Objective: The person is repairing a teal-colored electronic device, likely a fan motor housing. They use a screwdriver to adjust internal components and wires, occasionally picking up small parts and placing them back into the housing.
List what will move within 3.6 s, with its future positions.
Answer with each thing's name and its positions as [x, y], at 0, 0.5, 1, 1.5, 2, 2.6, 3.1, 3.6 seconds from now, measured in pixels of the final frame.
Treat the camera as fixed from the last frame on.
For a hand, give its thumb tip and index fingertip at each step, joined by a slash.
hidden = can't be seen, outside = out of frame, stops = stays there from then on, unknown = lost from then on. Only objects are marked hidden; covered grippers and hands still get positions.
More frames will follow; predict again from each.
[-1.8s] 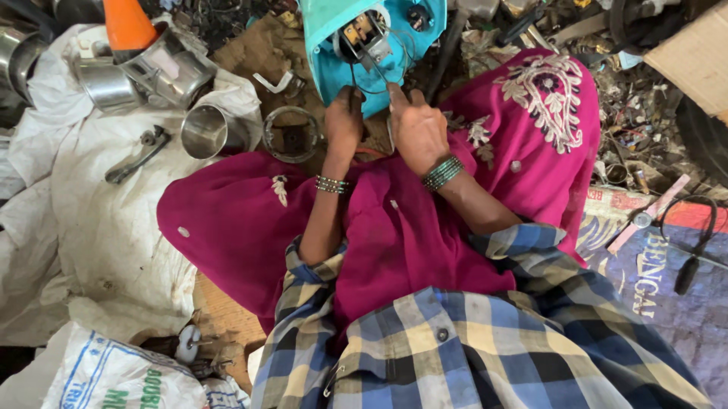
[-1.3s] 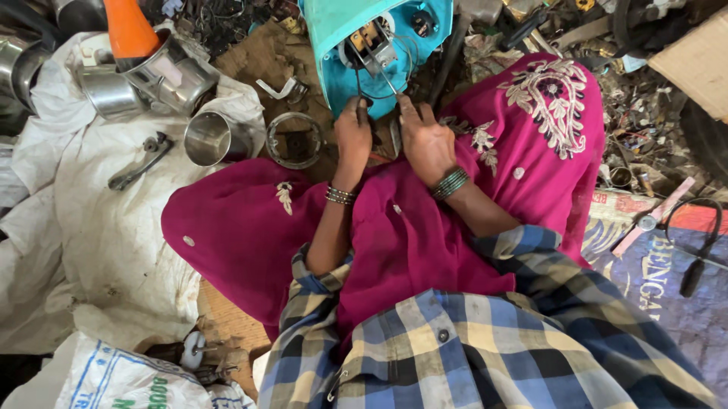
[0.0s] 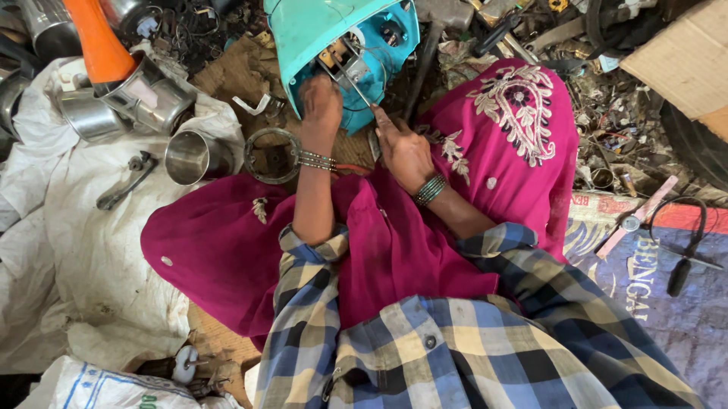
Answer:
teal motor housing: [344, 51] [339, 29] [348, 58] [348, 58] [348, 58] [348, 58] [348, 58] [375, 33]
green-handled screwdriver: [366, 101] [385, 98] hidden hidden hidden hidden hidden hidden
small black motor part: hidden hidden [353, 107] [324, 144] [337, 155] [329, 170] hidden hidden
left hand: [323, 81]/[319, 71] [336, 99]/[335, 91] [375, 95]/[370, 80] [350, 137]/[352, 122] [361, 164]/[361, 149] [352, 174]/[348, 163] [341, 101]/[303, 55] [350, 72]/[347, 39]
right hand: [379, 131]/[374, 105] [386, 126]/[400, 87] [414, 126]/[430, 85] [411, 200]/[461, 119] [411, 233]/[449, 130] [388, 187]/[415, 109] [452, 45]/[470, 28] [425, 89]/[435, 57]

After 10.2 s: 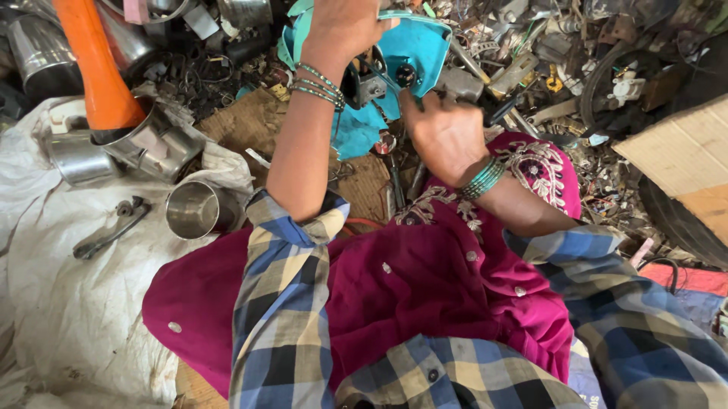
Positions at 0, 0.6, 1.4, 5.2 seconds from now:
teal motor housing: [367, 66] [365, 65] [366, 68] [364, 81]
green-handled screwdriver: [403, 93] [413, 93] [410, 101] [440, 122]
dark metal pliers: [396, 182] [396, 182] [396, 182] [415, 126]
left hand: [396, 24]/[381, 6] [395, 23]/[380, 6] [398, 30]/[380, 14] [399, 59]/[374, 31]
right hand: [410, 118]/[405, 91] [410, 103]/[430, 90] [408, 112]/[428, 103] [419, 138]/[420, 121]

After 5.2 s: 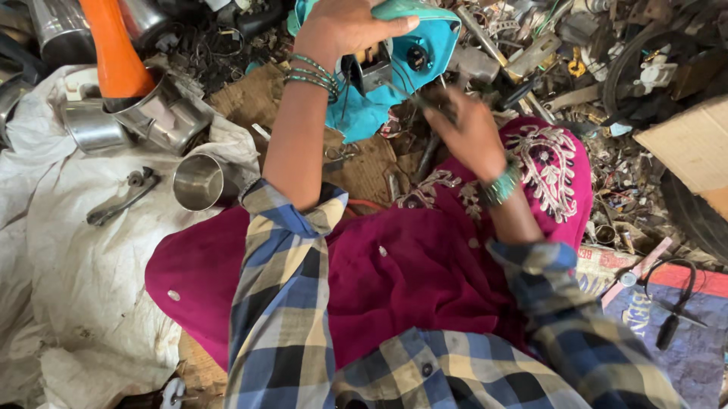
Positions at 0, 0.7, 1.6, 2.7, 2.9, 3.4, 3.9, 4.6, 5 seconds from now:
dark metal pliers: [423, 100] [397, 78] [396, 81] [381, 92] [379, 88] [385, 77] [390, 70] [395, 81] [411, 70]
left hand: [411, 32]/[388, 2] [400, 35]/[368, 25] [405, 33]/[383, 17] [406, 36]/[373, 38] [408, 37]/[365, 45] [409, 38]/[383, 18] [410, 35]/[377, 34] [406, 38]/[376, 42] [399, 37]/[364, 34]
right hand: [427, 114]/[429, 97] [402, 81]/[400, 77] [400, 83]/[397, 80] [392, 87]/[383, 84] [381, 85]/[378, 88] [380, 92]/[382, 73] [387, 79]/[393, 65] [392, 91]/[400, 71] [416, 79]/[417, 68]

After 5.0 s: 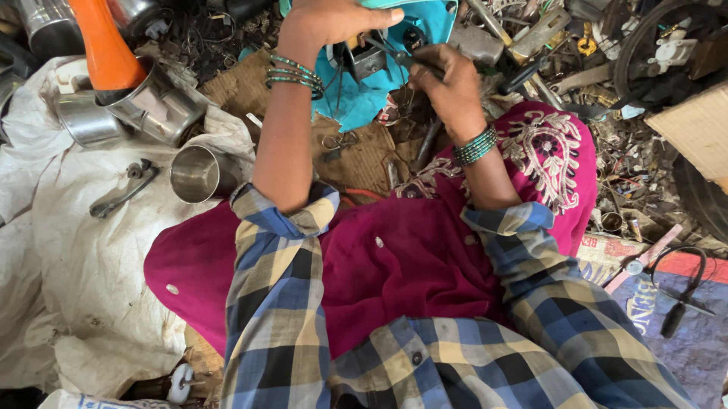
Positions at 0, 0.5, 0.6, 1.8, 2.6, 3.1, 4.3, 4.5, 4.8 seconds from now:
dark metal pliers: [408, 61] [409, 59] [407, 58] [417, 54] [416, 56] [407, 57] [391, 76] stops
left hand: [395, 25]/[359, 21] [395, 27]/[352, 27] [395, 26]/[351, 33] [391, 31]/outside [391, 32]/[361, 2] [398, 31]/outside [393, 30]/[354, 11] [390, 30]/[355, 17] [391, 31]/[353, 28]
right hand: [415, 70]/[415, 58] [411, 67]/[416, 51] [406, 72]/[411, 55] [415, 60]/[417, 46] [419, 58]/[418, 46] [415, 53]/[407, 55] [392, 86]/[389, 65] stops

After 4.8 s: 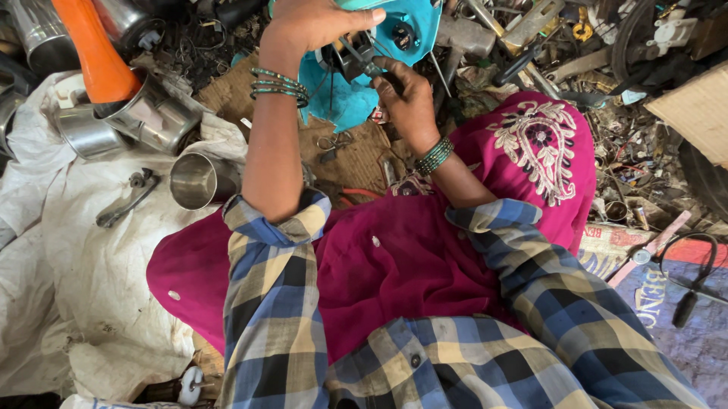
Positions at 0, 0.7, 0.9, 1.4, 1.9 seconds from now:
dark metal pliers: [377, 72] [374, 72] [371, 72] [374, 69] [364, 88]
left hand: [376, 26]/[339, 25] [382, 23]/[336, 31] [389, 21]/outside unknown
right hand: [378, 83]/[376, 60] [378, 67]/[375, 74] [371, 73]/[373, 83] [381, 87]/[380, 58] [368, 100]/[362, 95]

